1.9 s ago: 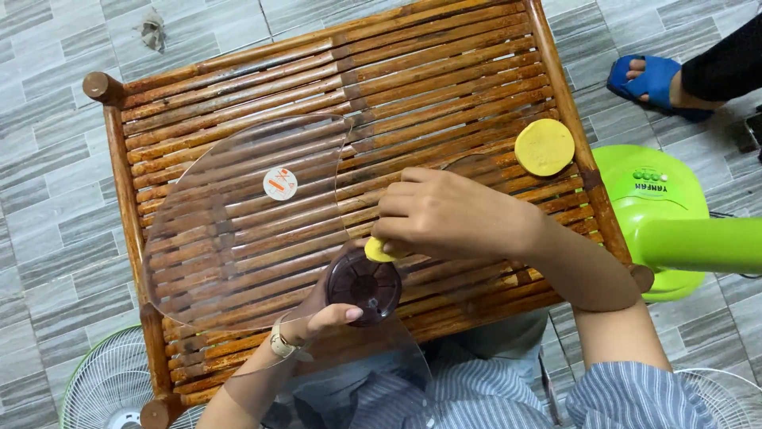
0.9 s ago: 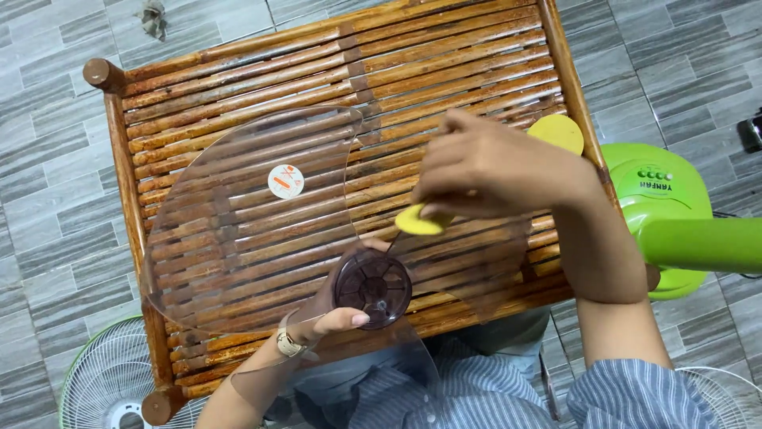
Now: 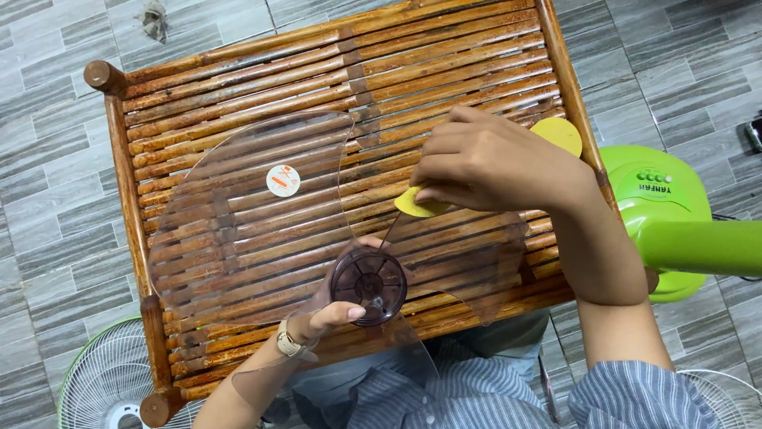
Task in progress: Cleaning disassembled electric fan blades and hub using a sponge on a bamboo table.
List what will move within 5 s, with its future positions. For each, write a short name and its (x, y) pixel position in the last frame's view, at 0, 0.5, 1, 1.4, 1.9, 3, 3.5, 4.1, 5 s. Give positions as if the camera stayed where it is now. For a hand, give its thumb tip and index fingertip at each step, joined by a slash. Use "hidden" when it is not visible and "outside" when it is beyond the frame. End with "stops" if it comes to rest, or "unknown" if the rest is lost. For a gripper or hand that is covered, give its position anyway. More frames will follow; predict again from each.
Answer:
translucent three-blade fan propeller with dark hub: (368, 286) (368, 284) (368, 285) (369, 284) (370, 291) (285, 241) (314, 235) (307, 233) (223, 380)
round yellow sponge: (418, 203) (418, 202) (417, 202) (419, 203) (429, 202) (345, 200) (353, 203) (366, 182) (440, 200)
left hand: (360, 312)/(384, 244) (359, 311)/(384, 245) (359, 316)/(383, 242) (358, 313)/(380, 244) (358, 318)/(380, 247) (267, 263)/(277, 218) (321, 259)/(342, 243) (306, 249)/(342, 245) (210, 413)/(199, 358)
right hand: (417, 193)/(427, 184) (417, 193)/(422, 184) (415, 195)/(425, 186) (416, 194)/(428, 187) (431, 194)/(434, 184) (366, 190)/(356, 175) (341, 203)/(344, 204) (359, 173)/(366, 181) (461, 197)/(450, 188)

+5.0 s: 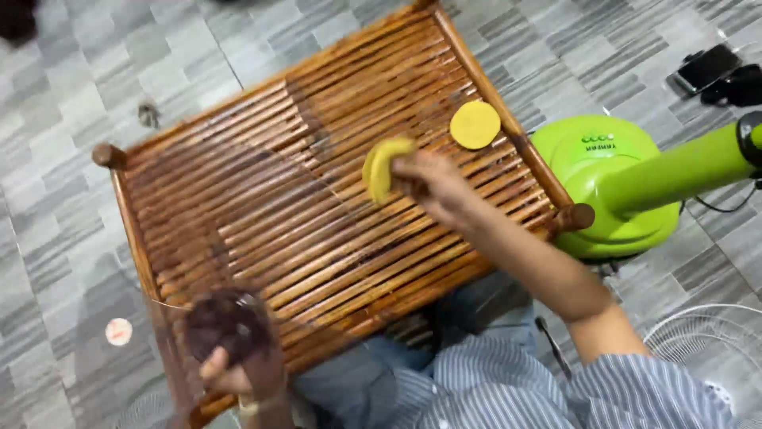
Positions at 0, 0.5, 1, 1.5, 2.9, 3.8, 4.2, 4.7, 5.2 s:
translucent three-blade fan propeller with dark hub: (227, 328) (271, 376) (251, 399) (260, 360) (273, 224) (279, 238) (277, 230) (301, 228) (314, 247)
round yellow sponge: (386, 169) (399, 268) (411, 281) (385, 220) (366, 110) (368, 131) (378, 124) (386, 109) (362, 145)
left hand: (219, 353)/(207, 311) (271, 402)/(265, 340) outside/(248, 353) (193, 413)/(261, 292) (268, 248)/(283, 201) (291, 265)/(269, 225) (282, 256)/(261, 198) (291, 240)/(300, 200) (306, 263)/(326, 241)
right hand: (400, 162)/(392, 159) (402, 277)/(395, 263) (413, 279)/(413, 283) (384, 209)/(384, 226) (361, 104)/(374, 125) (364, 126)/(372, 145) (374, 114)/(380, 137) (374, 103)/(381, 97) (353, 143)/(356, 137)

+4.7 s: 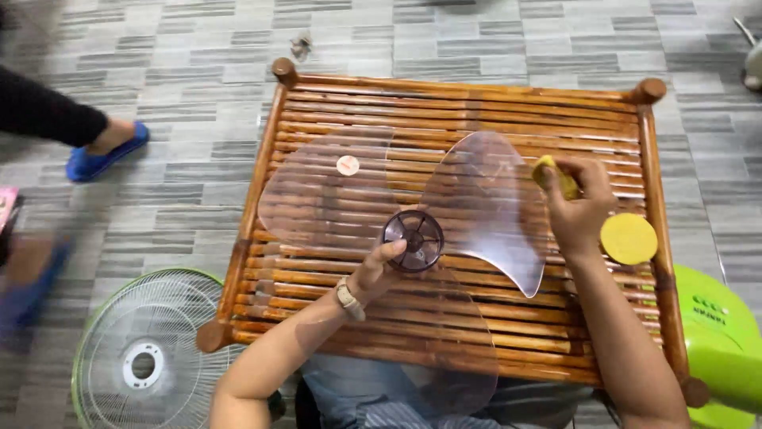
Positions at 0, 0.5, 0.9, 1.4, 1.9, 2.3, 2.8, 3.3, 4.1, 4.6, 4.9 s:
translucent three-blade fan propeller with dark hub: (412, 240) (415, 265) (420, 280) (421, 281) (402, 270) (391, 253) (414, 268) (421, 273) (421, 287) (411, 277) (405, 266)
round yellow sponge: (552, 178) (510, 197) (478, 217) (449, 249) (446, 259) (521, 228) (466, 227) (476, 212) (476, 241) (516, 247) (588, 187)
left hand: (403, 248)/(421, 212) (403, 276)/(427, 264) (412, 305)/(432, 239) (407, 302)/(427, 246) (392, 291)/(408, 232) (384, 273)/(395, 214) (410, 283)/(427, 232) (418, 289)/(432, 240) (404, 295)/(445, 260) (399, 285)/(436, 249) (392, 274)/(424, 238)
right hand: (544, 166)/(554, 165) (503, 191)/(509, 187) (474, 217)/(478, 212) (454, 253)/(453, 246) (450, 266)/(445, 263) (525, 227)/(530, 218) (471, 235)/(473, 229) (485, 215)/(483, 211) (502, 202)/(451, 212) (525, 199)/(504, 216) (632, 157)/(594, 162)

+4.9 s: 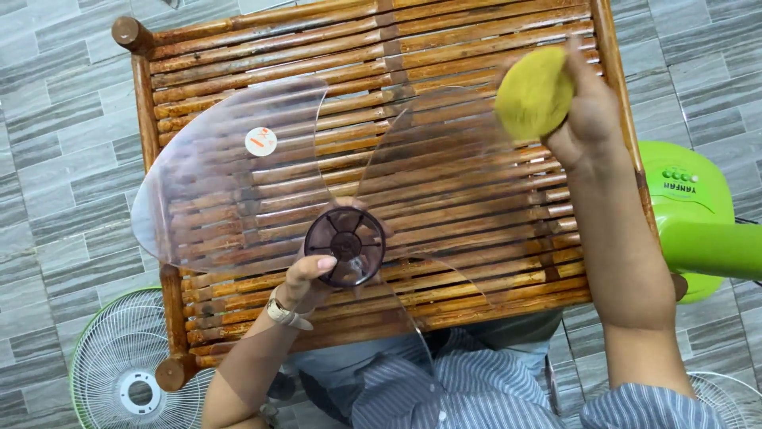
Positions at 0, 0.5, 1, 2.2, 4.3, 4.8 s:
translucent three-blade fan propeller with dark hub: (345, 245) (369, 240) (369, 251) (375, 248) (260, 193) (191, 168)
round yellow sponge: (535, 93) (418, 159) (419, 176) (458, 141) (377, 367) (518, 279)
left hand: (330, 262)/(361, 206) (359, 259)/(375, 201) (368, 265)/(384, 247) (373, 264)/(382, 205) (282, 206)/(297, 204) (268, 154)/(114, 171)
right hand: (579, 43)/(536, 61) (409, 204)/(383, 174) (416, 208)/(392, 171) (464, 121)/(463, 110) (391, 366)/(383, 359) (535, 256)/(523, 256)

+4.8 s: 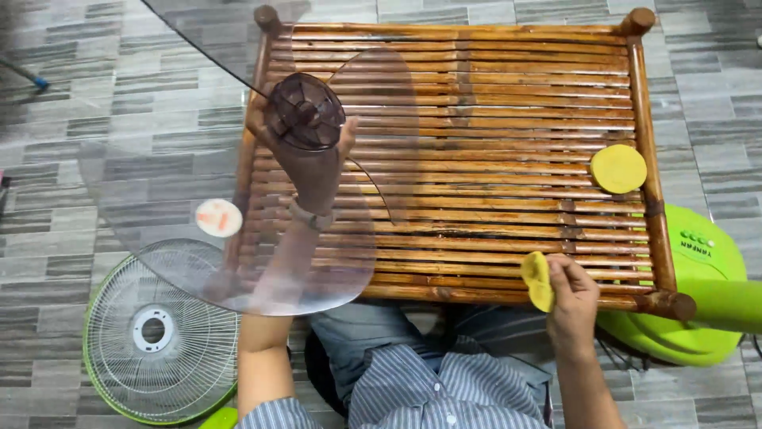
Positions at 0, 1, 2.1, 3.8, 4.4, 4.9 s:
translucent three-blade fan propeller with dark hub: (306, 113) (344, 151) (401, 195) (372, 210) (400, 282) (394, 293)
round yellow sponge: (538, 281) (516, 266) (453, 234) (492, 257) (520, 260) (458, 277)
left hand: (361, 120)/(256, 98) (343, 180)/(335, 142) (405, 216)/(399, 151) (351, 249)/(323, 193) (367, 302)/(409, 237) (383, 308)/(408, 253)
right hand: (557, 261)/(546, 261) (532, 260)/(513, 255) (508, 220)/(471, 217) (530, 260)/(510, 243) (561, 256)/(533, 239) (489, 261)/(445, 251)

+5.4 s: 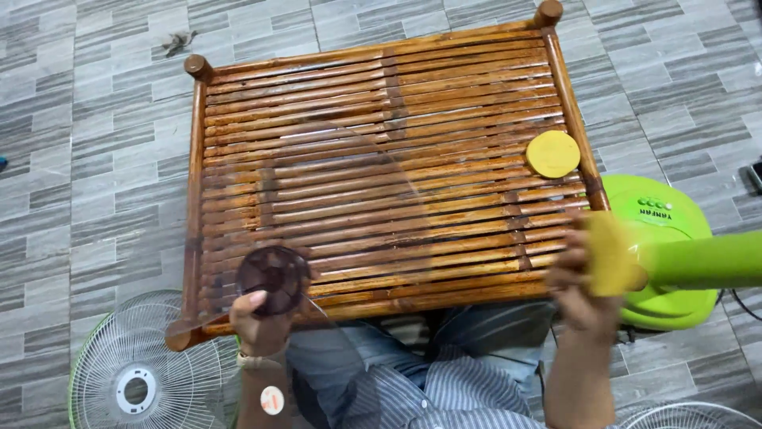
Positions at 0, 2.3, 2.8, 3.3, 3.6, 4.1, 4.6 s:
translucent three-blade fan propeller with dark hub: (273, 280) (293, 163) (316, 168) (335, 169) (332, 179) (340, 184) (348, 180)
round yellow sponge: (607, 254) hidden hidden (558, 290) (436, 160) (363, 155) (363, 192)
left hand: (263, 299)/(281, 253) (278, 159)/(291, 146) (309, 173)/(318, 149) (342, 175)/(349, 149) (335, 187)/(348, 178) (336, 195)/(349, 179) (342, 199)/(354, 166)

